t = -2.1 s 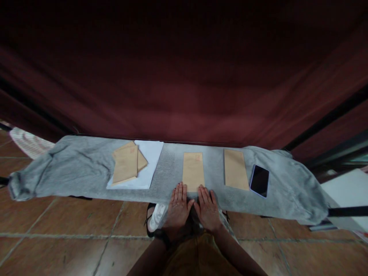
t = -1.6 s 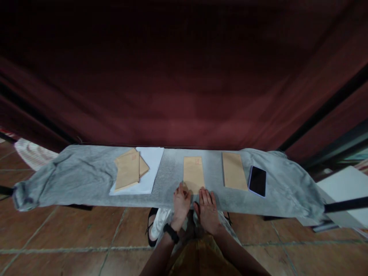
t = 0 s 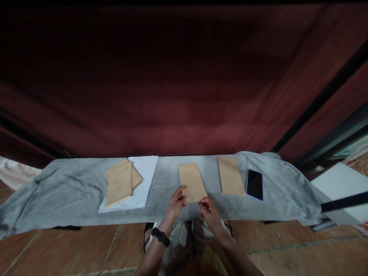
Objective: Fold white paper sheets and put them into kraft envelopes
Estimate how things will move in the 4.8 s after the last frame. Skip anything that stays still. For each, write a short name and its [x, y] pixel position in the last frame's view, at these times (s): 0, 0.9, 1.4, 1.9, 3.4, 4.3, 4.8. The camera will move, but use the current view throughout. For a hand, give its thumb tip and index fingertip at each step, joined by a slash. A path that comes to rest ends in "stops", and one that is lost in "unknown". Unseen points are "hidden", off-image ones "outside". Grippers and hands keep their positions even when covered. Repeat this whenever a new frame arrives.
left hand: [186, 198]/[186, 189] [199, 178]/[197, 170] [200, 193]/[203, 184] [188, 211]/[198, 203] [204, 223]/[206, 205] [203, 221]/[205, 207] [197, 221]/[200, 206]
right hand: [202, 204]/[200, 204] [197, 212]/[194, 198] [201, 206]/[195, 206] [200, 207]/[195, 201] [190, 179]/[188, 170] [195, 192]/[193, 181] [202, 221]/[199, 203]

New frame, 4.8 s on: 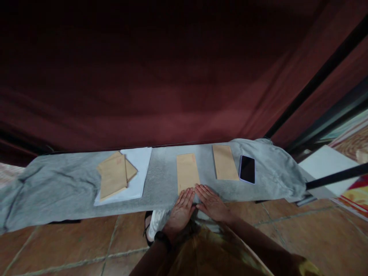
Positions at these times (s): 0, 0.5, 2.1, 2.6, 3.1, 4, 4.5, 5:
left hand: [193, 206]/[195, 192] [198, 182]/[196, 172] [196, 205]/[199, 190] [194, 202]/[199, 190] [194, 201]/[198, 190] [198, 205]/[198, 191] [195, 202]/[196, 192] [168, 165]/[164, 156]
right hand: [198, 205]/[195, 190] [199, 203]/[195, 192] [210, 209]/[200, 199] unknown

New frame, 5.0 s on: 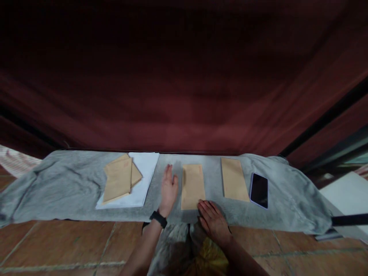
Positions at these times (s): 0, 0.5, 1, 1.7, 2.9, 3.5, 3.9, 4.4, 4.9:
left hand: [174, 176]/[172, 165] [204, 178]/[202, 169] [205, 187]/[205, 177] [201, 227]/[200, 207] [209, 233]/[201, 207] unknown
right hand: [202, 218]/[197, 206] [205, 219]/[197, 208] [205, 218]/[197, 209] [207, 221]/[200, 208] [206, 214]/[199, 204] [197, 179]/[197, 169] [199, 189]/[199, 179] [205, 221]/[201, 206] [204, 220]/[201, 207]

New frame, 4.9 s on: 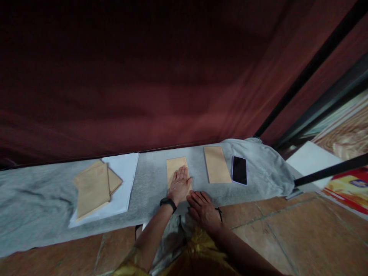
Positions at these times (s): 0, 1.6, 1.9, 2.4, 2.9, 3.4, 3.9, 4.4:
left hand: [190, 180]/[187, 170] [168, 206]/[165, 193] [178, 204]/[180, 203] [176, 200]/[172, 189] [176, 200]/[177, 190] [177, 200]/[176, 190] [189, 197]/[189, 186] [192, 174]/[188, 164]
right hand: [191, 210]/[187, 199] [192, 192]/[191, 192] [192, 195]/[192, 196] [192, 192]/[187, 185] [182, 169]/[183, 160] [187, 200]/[183, 188] [191, 214]/[187, 201] [191, 215]/[186, 199]

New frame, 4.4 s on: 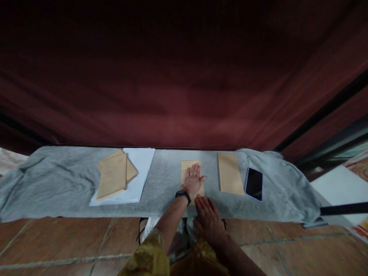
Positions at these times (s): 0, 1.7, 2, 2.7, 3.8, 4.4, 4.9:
kraft envelope: [192, 181] [193, 177] [225, 167] hidden [230, 174] stops
kraft envelope: [112, 176] [112, 176] [112, 176] [112, 176] [112, 176] [114, 172] [187, 179]
left hand: [204, 177]/[200, 166] [193, 205]/[190, 189] [194, 206]/[191, 189] [194, 206]/[191, 190] [137, 191]/[132, 181] [128, 190]/[133, 184] [194, 207]/[200, 200]
right hand: [199, 219]/[196, 202] [207, 193]/[206, 189] [232, 185]/[232, 182] unknown

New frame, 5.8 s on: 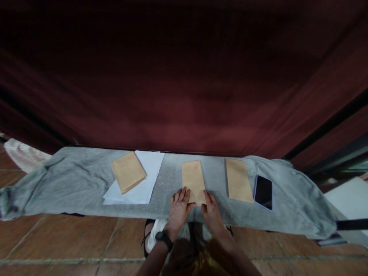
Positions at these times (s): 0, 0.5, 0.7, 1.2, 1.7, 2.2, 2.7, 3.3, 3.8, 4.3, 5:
kraft envelope: [194, 182] [193, 182] [192, 182] [125, 173] [121, 175] stops
white paper sheet: [145, 181] [145, 181] [145, 181] [145, 181] [142, 182] [144, 180] [148, 181] [193, 187] [194, 182] stops
left hand: [190, 203]/[190, 192] [187, 203]/[191, 196] [186, 203]/[191, 195] [116, 186]/[119, 181] [130, 195]/[122, 188] [128, 190]/[123, 187] [123, 193]/[124, 190] [186, 219]/[187, 199] [172, 211]/[182, 198] [193, 203]/[196, 188] [182, 194]/[176, 184]
right hand: [206, 207]/[203, 191] [204, 204]/[201, 192] [203, 202]/[201, 191] [192, 197]/[189, 191] [146, 192]/[146, 192] [143, 190]/[143, 192] [162, 189]/[162, 192] [211, 207]/[210, 209] [213, 198]/[213, 201] [201, 191]/[197, 186] [207, 193]/[212, 183]

